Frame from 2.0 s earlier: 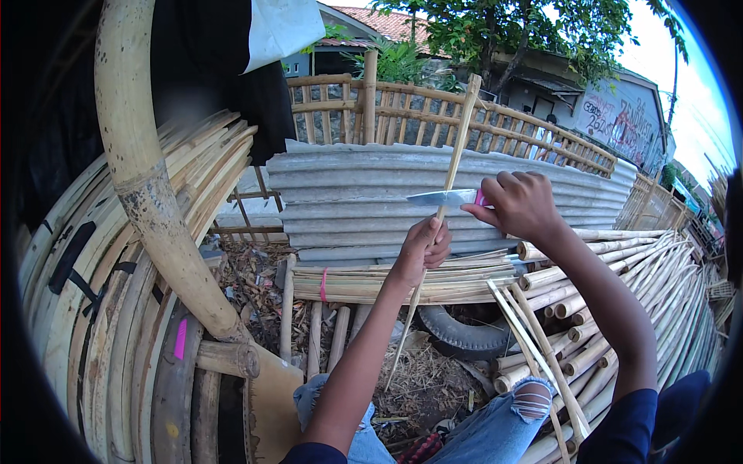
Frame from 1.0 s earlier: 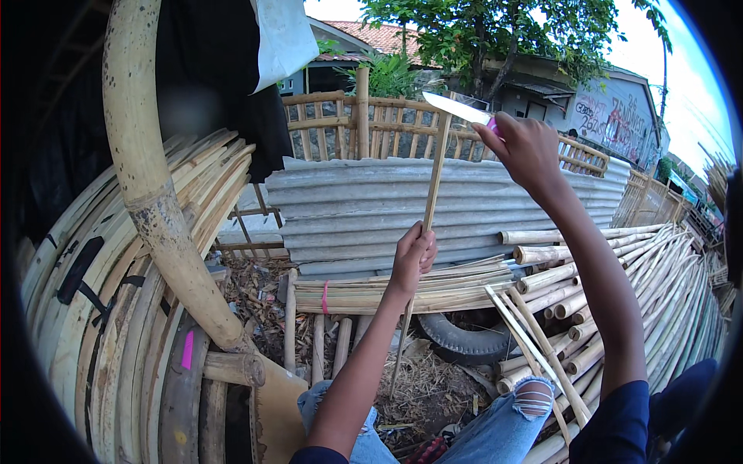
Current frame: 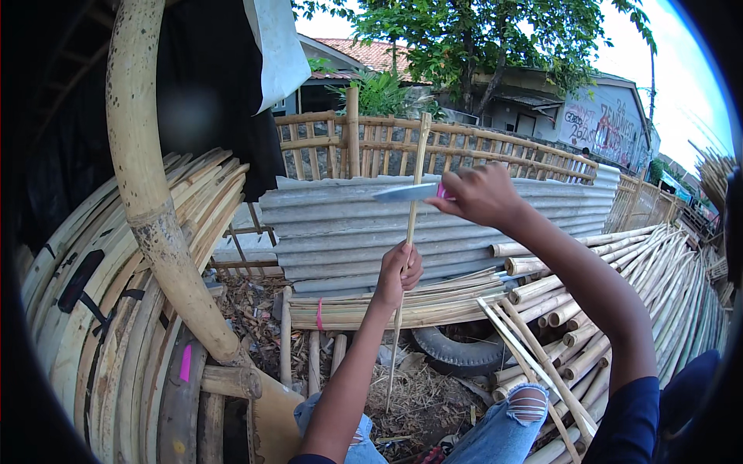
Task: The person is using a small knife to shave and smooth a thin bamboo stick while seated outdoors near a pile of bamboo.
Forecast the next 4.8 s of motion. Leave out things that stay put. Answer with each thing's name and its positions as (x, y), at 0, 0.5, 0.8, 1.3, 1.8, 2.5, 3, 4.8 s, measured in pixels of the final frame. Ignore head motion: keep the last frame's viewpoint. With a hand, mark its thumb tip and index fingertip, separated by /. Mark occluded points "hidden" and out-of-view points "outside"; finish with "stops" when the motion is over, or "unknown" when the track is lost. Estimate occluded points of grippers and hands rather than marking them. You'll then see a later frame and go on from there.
small knife with pink handle: (430, 191) (441, 134) (451, 128) (419, 194) (469, 160) (453, 135) (499, 79) (421, 227)
right hand: (433, 196)/(460, 184) (436, 164)/(462, 157) (442, 143)/(469, 150) (426, 191)/(451, 183) (469, 168)/(491, 170) (446, 156)/(474, 154) (494, 92)/(514, 113) (430, 221)/(460, 211)

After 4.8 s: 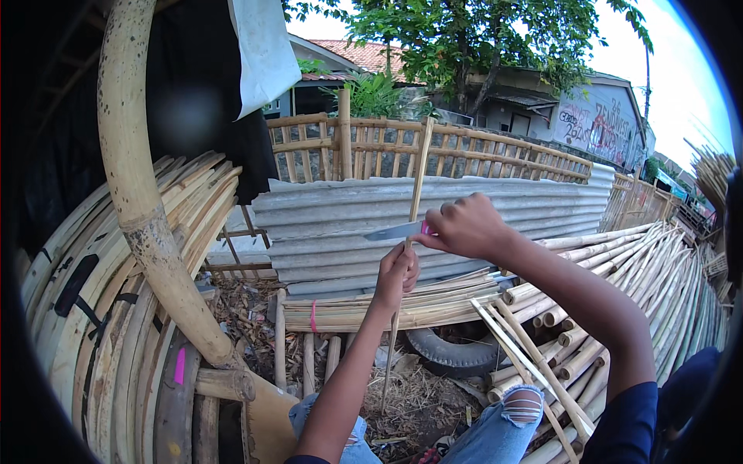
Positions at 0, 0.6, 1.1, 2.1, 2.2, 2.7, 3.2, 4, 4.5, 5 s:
small knife with pink handle: (414, 230) (440, 149) (469, 126) (449, 184) (429, 231) (459, 151) (419, 209) (422, 153) (409, 209) (407, 229)
right hand: (424, 223)/(454, 213) (436, 161)/(466, 167) (465, 131)/(489, 146) (446, 200)/(470, 194) (434, 243)/(458, 227) (468, 160)/(480, 160) (439, 204)/(447, 201) (437, 157)/(450, 159) (429, 205)/(437, 201) (431, 202)/(437, 201)

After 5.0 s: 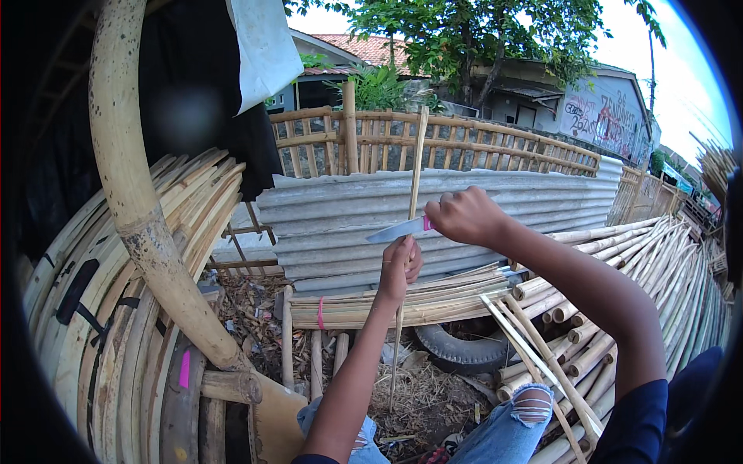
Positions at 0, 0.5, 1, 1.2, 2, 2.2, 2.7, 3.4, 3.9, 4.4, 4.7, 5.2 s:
small knife with pink handle: (416, 226) (427, 177) (443, 151) (430, 134) (486, 113) (459, 160) (440, 170) (433, 199) (445, 131) (444, 203) (441, 187) (429, 200)
left hand: (407, 236)/(410, 255) (412, 236)/(416, 254) (410, 231)/(413, 249) (400, 232)/(404, 250) (412, 239)/(414, 256) (408, 239)/(410, 255) (412, 246)/(413, 256) (428, 247)/(427, 255) (421, 241)/(419, 249) (429, 242)/(426, 254) stops
right hand: (440, 198)/(447, 197) (446, 171)/(458, 171) (459, 147)/(469, 147) (449, 135)/(459, 139) (474, 131)/(479, 146) (453, 176)/(475, 178) (441, 180)/(472, 183) (434, 213)/(465, 205) (442, 143)/(471, 149) (444, 218)/(476, 214) (437, 204)/(468, 205) (431, 212)/(459, 206)

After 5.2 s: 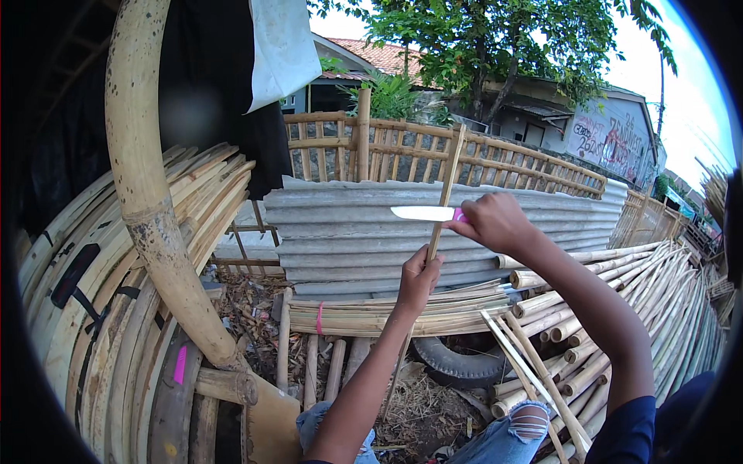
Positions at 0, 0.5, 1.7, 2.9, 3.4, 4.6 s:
thin bamboo stick: (432, 249) (427, 248) (428, 246) (449, 254) (437, 253) (450, 261)
small knife with pink handle: (445, 213) (480, 132) (445, 210) (519, 150) (467, 200) (542, 103)
left hand: (441, 254)/(439, 264) (436, 255)/(430, 265) (438, 250)/(437, 256) (455, 265)/(449, 273) (445, 262)/(440, 269) (454, 268)/(445, 278)
right hand: (446, 226)/(474, 222) (472, 145)/(495, 165) (444, 222)/(473, 219) (520, 160)/(530, 184) (467, 214)/(497, 213) (543, 109)/(555, 146)

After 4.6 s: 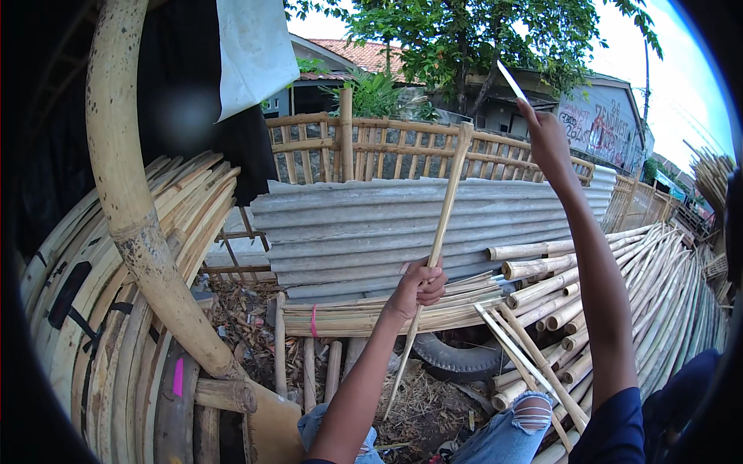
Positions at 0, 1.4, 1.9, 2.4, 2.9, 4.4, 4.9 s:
thin bamboo stick: (434, 258) (410, 251) (400, 253) (406, 251) (399, 245) (399, 246) (395, 250)
small knife with pink handle: (519, 94) (444, 144) (417, 174) (465, 144) (434, 157) (420, 182) (420, 238)
left hand: (439, 264)/(430, 275) (413, 260)/(405, 275) (404, 261)/(396, 274) (410, 259)/(403, 272) (408, 250)/(405, 260) stops
right hand: (521, 101)/(535, 136) (441, 158)/(477, 161) (416, 190)/(449, 185) (461, 156)/(481, 172) (431, 168)/(463, 179) (422, 194)/(451, 186) (424, 252)/(456, 240)

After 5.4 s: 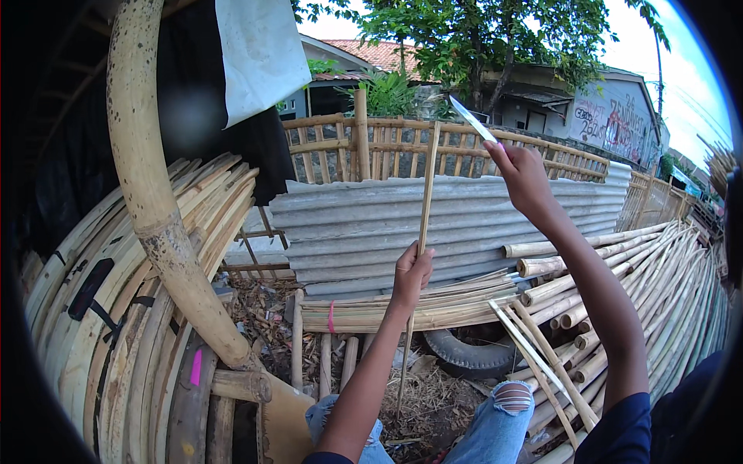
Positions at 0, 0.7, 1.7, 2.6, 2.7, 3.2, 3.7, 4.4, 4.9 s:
small knife with pink handle: (486, 135) (460, 147) (430, 206) (451, 150) (434, 165) (436, 217) (447, 156) (441, 153) (468, 128)
left hand: (431, 250)/(429, 259) (431, 251)/(428, 260) (426, 245)/(426, 253) (430, 247)/(428, 257) (419, 248)/(417, 258) (433, 247)/(432, 254) (424, 250)/(423, 259) (416, 245)/(413, 257) (426, 252)/(421, 263)
right hand: (485, 145)/(502, 173) (454, 162)/(481, 173) (431, 213)/(462, 209) (446, 162)/(480, 173) (430, 177)/(464, 190) (440, 227)/(475, 218) (442, 168)/(475, 176) (435, 164)/(463, 173) (465, 138)/(481, 156)

